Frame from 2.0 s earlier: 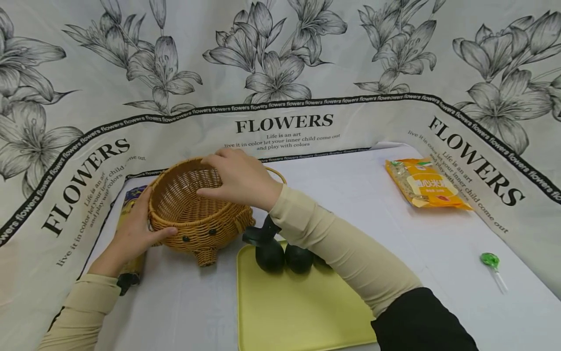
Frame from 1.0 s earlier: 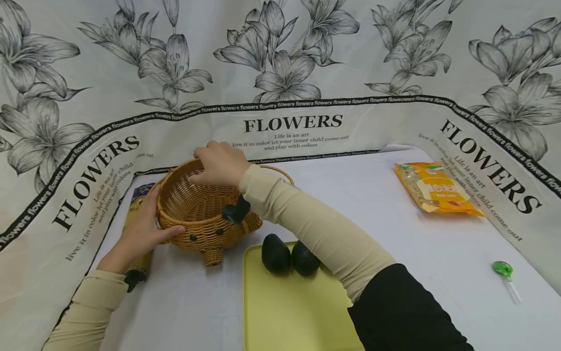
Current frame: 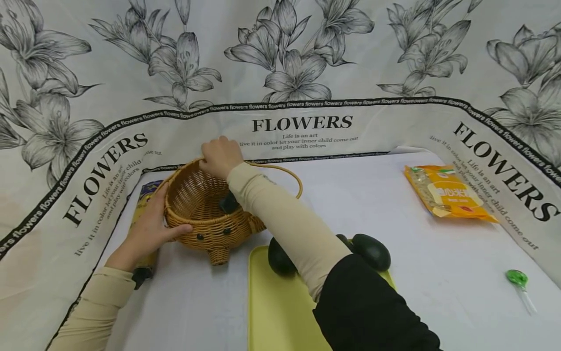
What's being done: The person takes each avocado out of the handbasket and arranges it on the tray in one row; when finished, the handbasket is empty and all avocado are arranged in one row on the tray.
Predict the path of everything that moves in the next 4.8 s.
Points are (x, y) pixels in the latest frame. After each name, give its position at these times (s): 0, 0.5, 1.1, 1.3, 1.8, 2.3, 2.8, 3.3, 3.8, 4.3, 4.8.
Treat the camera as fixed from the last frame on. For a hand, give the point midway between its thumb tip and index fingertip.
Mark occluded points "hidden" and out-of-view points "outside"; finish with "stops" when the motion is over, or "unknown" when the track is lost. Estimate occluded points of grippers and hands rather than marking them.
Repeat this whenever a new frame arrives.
dark green avocado: hidden hidden hidden hidden hidden hidden hidden hidden hidden (206, 197) (210, 184)
right hand: (217, 163) (218, 199) (220, 216) (224, 216) (227, 210) (224, 214) (228, 214) (225, 214) (231, 207) (210, 195) (214, 185)

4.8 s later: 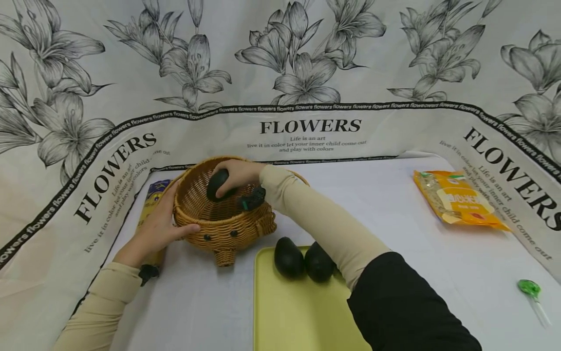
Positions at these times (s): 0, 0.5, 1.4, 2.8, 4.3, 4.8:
dark green avocado: (218, 185) (226, 174) (261, 164) (281, 202) (252, 269) (252, 264)
right hand: (223, 186) (232, 176) (263, 163) (284, 202) (257, 269) (253, 263)

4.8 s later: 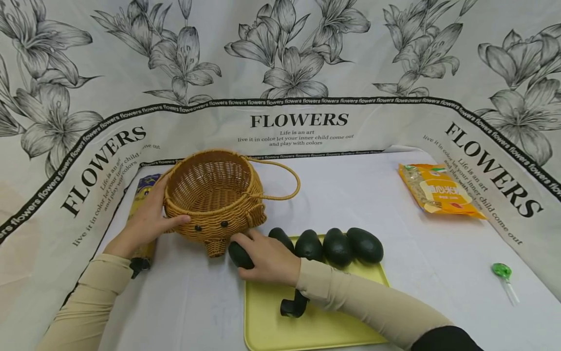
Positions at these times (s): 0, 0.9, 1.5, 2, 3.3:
dark green avocado: (243, 254) (256, 258) stops
right hand: (244, 253) (255, 243) (256, 240) (317, 214) (382, 249)

